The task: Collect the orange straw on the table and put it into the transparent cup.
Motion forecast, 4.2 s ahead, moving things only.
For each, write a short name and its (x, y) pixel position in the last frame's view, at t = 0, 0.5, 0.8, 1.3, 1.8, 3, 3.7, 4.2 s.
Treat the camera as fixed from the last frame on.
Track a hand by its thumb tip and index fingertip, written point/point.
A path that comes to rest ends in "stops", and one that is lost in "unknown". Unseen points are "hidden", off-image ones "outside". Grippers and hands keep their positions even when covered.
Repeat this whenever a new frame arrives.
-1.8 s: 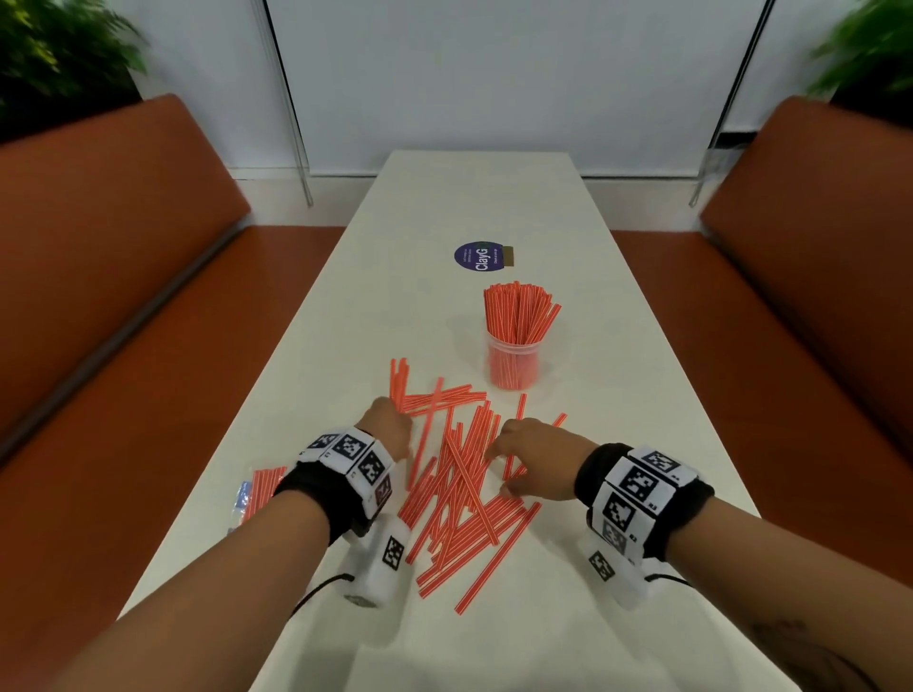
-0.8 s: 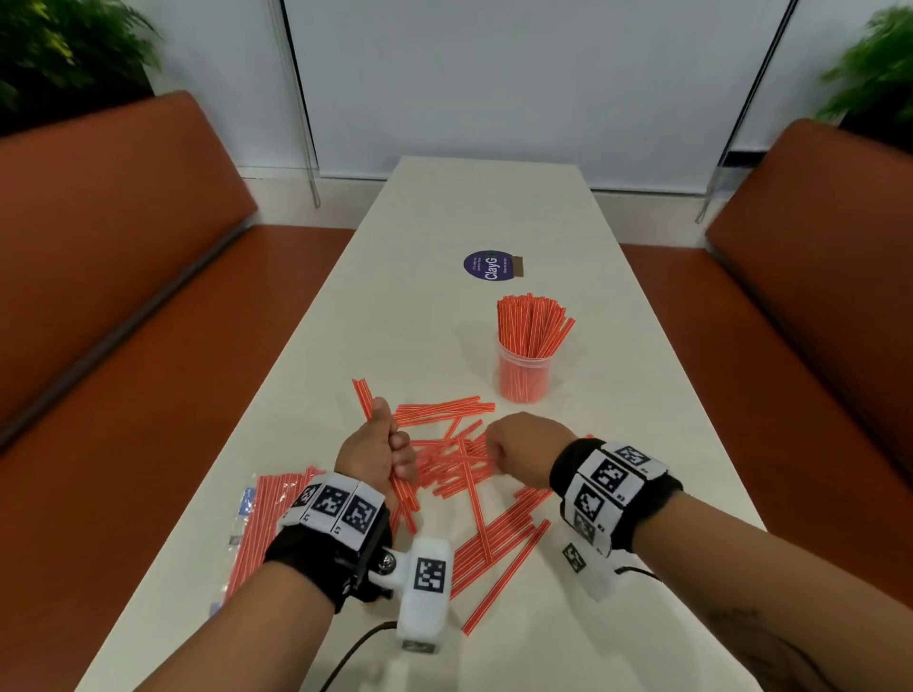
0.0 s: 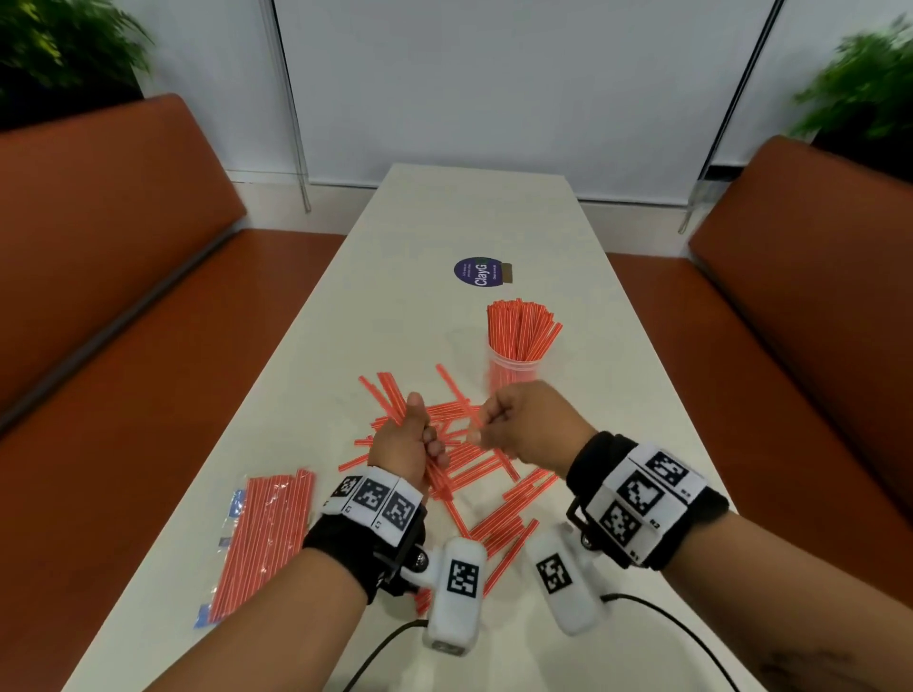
small bunch of orange straws: (415, 435) (368, 445) (349, 441) (436, 418) (520, 394) (519, 337) hidden hidden
large bunch of loose orange straws: (482, 488) (482, 488) (482, 488) (482, 488) (482, 488) (482, 488) (482, 488) (502, 463)
left hand: (412, 387)/(427, 422) (365, 389)/(379, 418) (350, 390)/(361, 431) (448, 382)/(456, 414) (526, 439)/(518, 438) (436, 396)/(443, 402) (426, 505)/(384, 517) (426, 500)/(423, 497)
right hand: (468, 436)/(481, 435) (441, 475)/(466, 477) (454, 496)/(468, 496) (444, 416)/(462, 409) (504, 345)/(496, 390) (509, 323)/(530, 307) (537, 511)/(511, 468) (492, 514)/(490, 500)

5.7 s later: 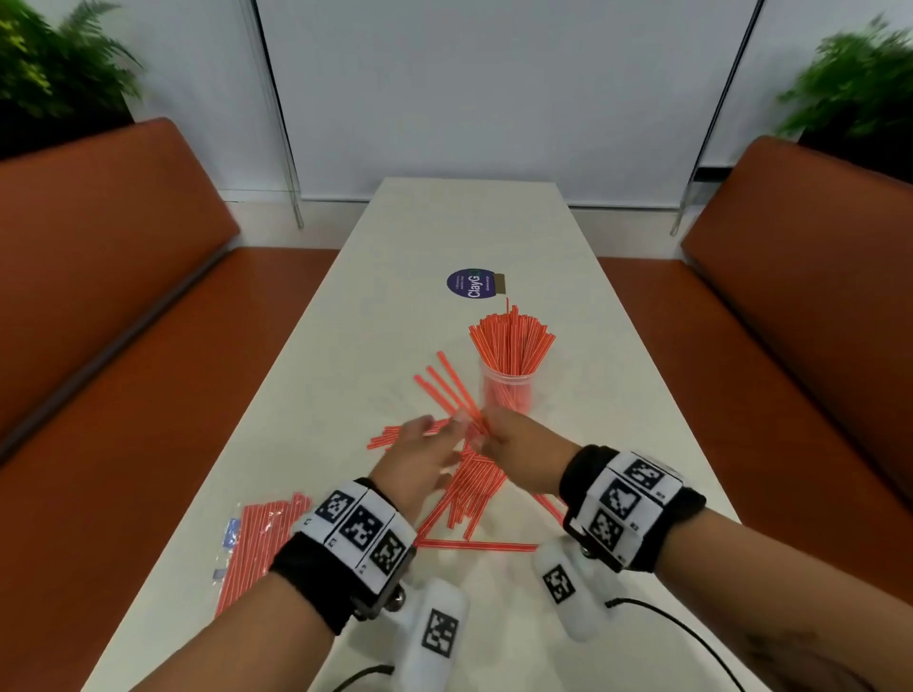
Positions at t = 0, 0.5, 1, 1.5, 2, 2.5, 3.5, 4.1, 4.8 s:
large bunch of loose orange straws: (468, 464) (455, 452) (456, 445) (431, 446) (425, 447) (440, 430) (406, 430) (367, 433) (417, 409)
left hand: (463, 407)/(447, 419) (441, 420)/(466, 417) (440, 375)/(470, 405) (392, 392)/(403, 411) (361, 388)/(380, 402) (450, 380)/(459, 397) (449, 407)/(426, 430) (387, 411)/(373, 440) (401, 384)/(407, 418)
right hand: (467, 438)/(471, 450) (459, 445)/(442, 418) (476, 360)/(452, 343) (483, 538)/(455, 522) (513, 540)/(503, 529) (446, 421)/(453, 441) (421, 372)/(409, 360) (478, 462)/(455, 457) (460, 395)/(470, 406)

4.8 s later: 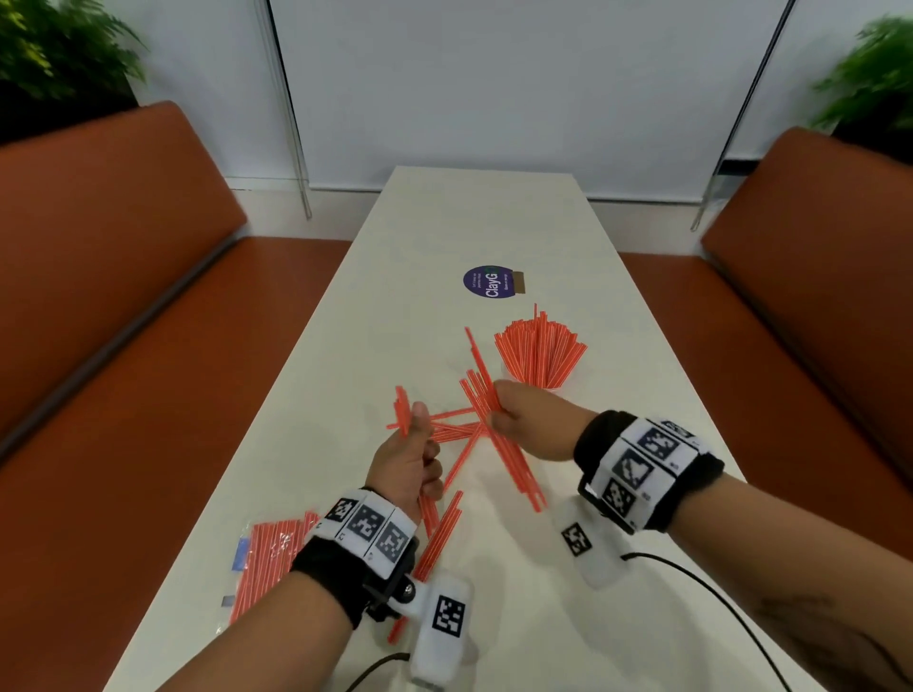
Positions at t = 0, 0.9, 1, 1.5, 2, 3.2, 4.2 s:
large bunch of loose orange straws: (456, 449) (450, 438) (437, 434) (401, 459) (419, 459) (365, 473) (285, 469)
left hand: (422, 398)/(429, 435) (453, 388)/(462, 411) (437, 377)/(443, 406) (409, 403)/(423, 414) (427, 396)/(451, 427) (372, 409)/(374, 446) (285, 414)/(289, 439)
right hand: (486, 410)/(497, 425) (473, 448)/(505, 446) (486, 519)/(538, 511) (524, 555)/(541, 571) (430, 434)/(434, 452) (450, 434)/(462, 450) (455, 460)/(462, 471)

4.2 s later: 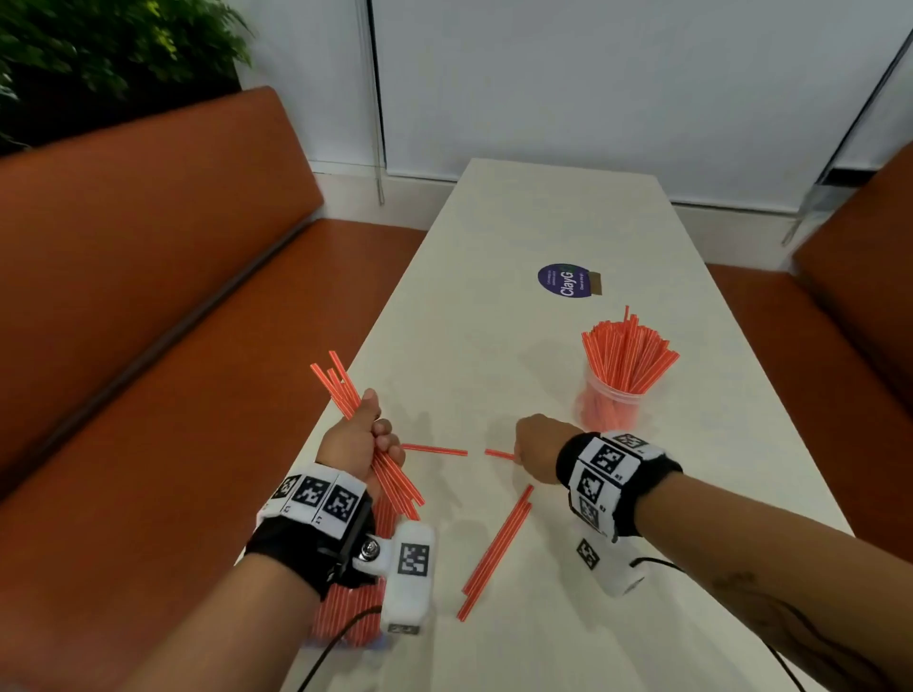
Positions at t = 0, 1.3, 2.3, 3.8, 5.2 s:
large bunch of loose orange straws: (371, 439) (435, 442) (514, 450) (564, 445) (605, 407)
left hand: (374, 388)/(378, 412) (436, 383)/(452, 417) (533, 385)/(539, 416) (613, 405)/(584, 416) (554, 405)/(610, 404)
right hand: (526, 454)/(532, 465) (470, 423)/(475, 425) (542, 430)/(558, 439) (584, 324)/(573, 298) (551, 388)/(571, 414)

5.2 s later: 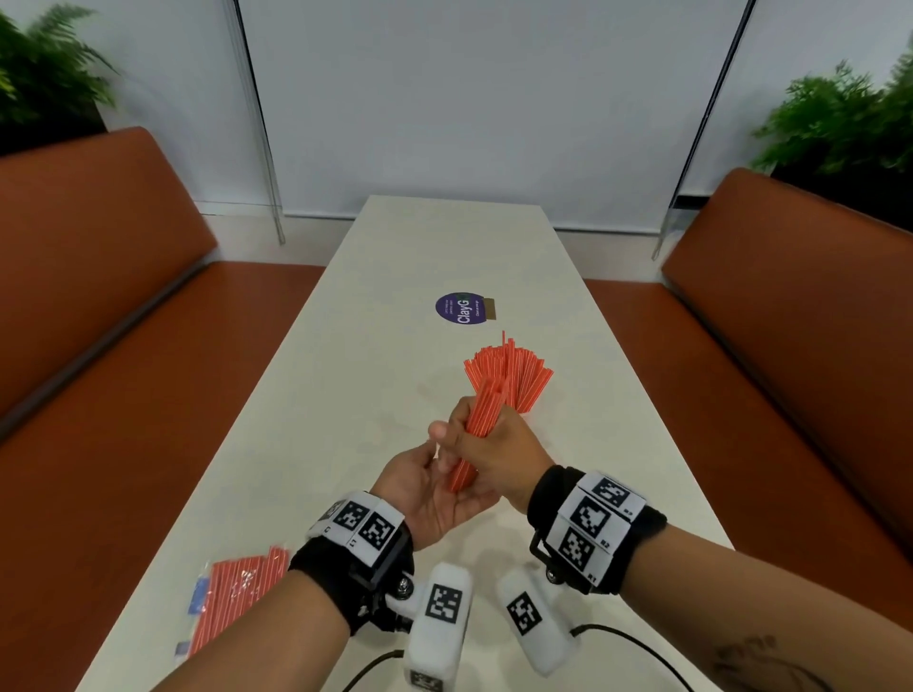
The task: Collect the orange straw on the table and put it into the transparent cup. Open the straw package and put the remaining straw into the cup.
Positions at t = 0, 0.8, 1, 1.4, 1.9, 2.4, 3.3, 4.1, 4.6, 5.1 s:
transparent plastic cup: (507, 427) (507, 427) (507, 427) (507, 427) (507, 427) (513, 436) (501, 443) (499, 446) (477, 506) (473, 503)
large bunch of loose orange straws: (478, 432) (551, 337) (522, 370) (523, 375) hidden hidden hidden hidden hidden hidden
left hand: (440, 435)/(488, 427) (465, 361)/(460, 345) (492, 381)/(469, 356) (497, 388)/(479, 360) (518, 389)/(514, 343) (547, 428)/(497, 337) (487, 364)/(485, 343) (476, 422)/(460, 394) (457, 483)/(440, 443) (279, 535)/(238, 507)
right hand: (425, 421)/(448, 444) (518, 319)/(528, 338) (482, 374)/(507, 383) (500, 361)/(530, 329) (509, 350)/(499, 342) (528, 362)/(526, 341) (513, 368)/(507, 336) (494, 414)/(499, 389) (462, 483)/(468, 442) (328, 529)/(351, 480)

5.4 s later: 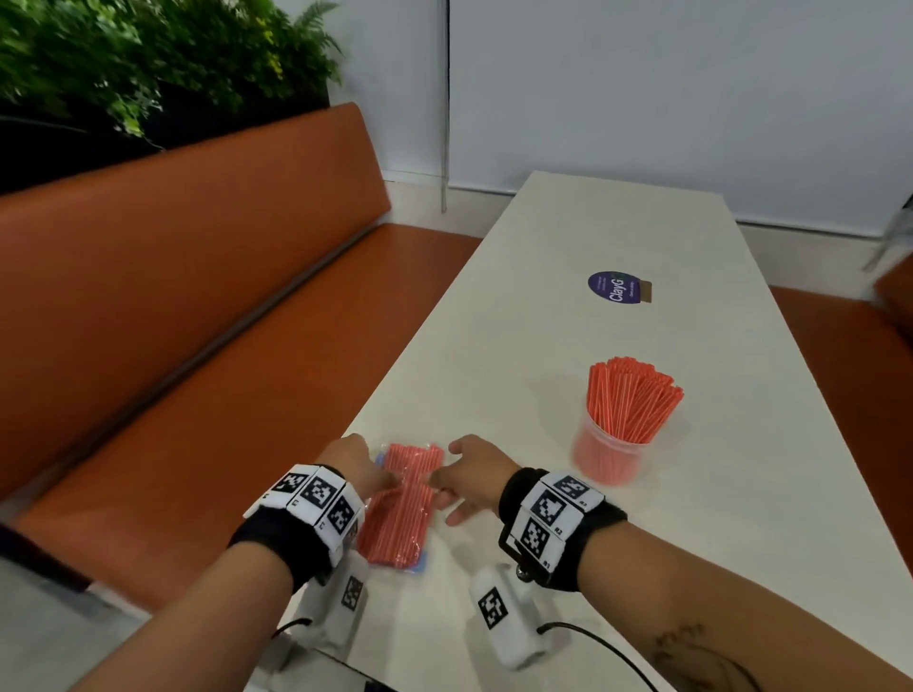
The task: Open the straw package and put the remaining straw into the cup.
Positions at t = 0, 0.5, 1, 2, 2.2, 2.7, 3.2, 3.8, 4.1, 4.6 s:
clear plastic straw package: (401, 505) (479, 472) (601, 488) (591, 499) (587, 500) (583, 509) (595, 536) (575, 580) (569, 568) (569, 568)
packaged bundle of orange straws: (401, 505) (475, 466) (606, 480) (592, 481) (593, 479) (597, 480) (635, 477) (724, 414) (676, 383) (628, 396)
left hand: (398, 479)/(366, 459) (449, 449)/(450, 445) (584, 497)/(574, 490) (560, 507)/(558, 488) (583, 507)/(586, 470) (591, 508)/(599, 511) (585, 531)/(601, 518) (588, 557)/(568, 471) (593, 428)/(576, 379) (592, 384)/(648, 345)
right hand: (434, 475)/(435, 468) (480, 442)/(478, 432) (643, 496)/(638, 495) (619, 510)/(622, 512) (605, 506)/(597, 509) (564, 476)/(573, 437) (628, 428)/(619, 440) (736, 355)/(719, 379) (693, 323)/(688, 353) (602, 400)/(611, 375)

